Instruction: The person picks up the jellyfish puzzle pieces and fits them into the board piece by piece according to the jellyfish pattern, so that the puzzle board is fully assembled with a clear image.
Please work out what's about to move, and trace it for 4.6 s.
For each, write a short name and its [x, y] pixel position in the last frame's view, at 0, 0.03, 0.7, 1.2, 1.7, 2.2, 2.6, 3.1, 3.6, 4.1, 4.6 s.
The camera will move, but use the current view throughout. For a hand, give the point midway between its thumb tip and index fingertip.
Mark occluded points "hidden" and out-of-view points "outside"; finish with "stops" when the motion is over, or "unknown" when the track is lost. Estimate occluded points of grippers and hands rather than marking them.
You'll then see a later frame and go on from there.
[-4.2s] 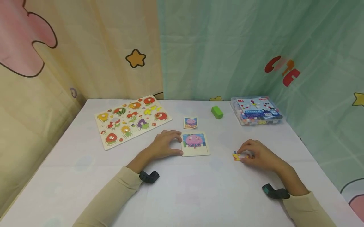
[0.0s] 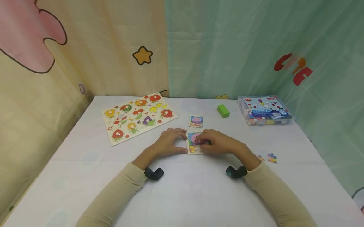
pink-orange edge puzzle piece: [260, 158] [260, 158] [260, 158] [260, 158] [257, 157] [245, 155] [219, 147] [199, 148] stops
right hand: [197, 147] [200, 146] [259, 155] [262, 160] [260, 158] [248, 155] [220, 148] [202, 148] [202, 149] stops

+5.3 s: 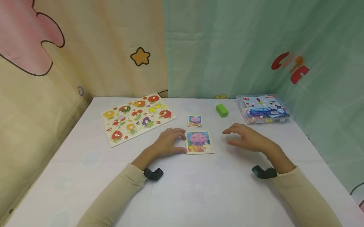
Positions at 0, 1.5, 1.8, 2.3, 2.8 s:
blue, purple and yellow puzzle piece: hidden [271, 155] [271, 155] [269, 152] [232, 144]
right hand: [225, 139] [274, 159] [274, 160] [272, 156] [234, 146]

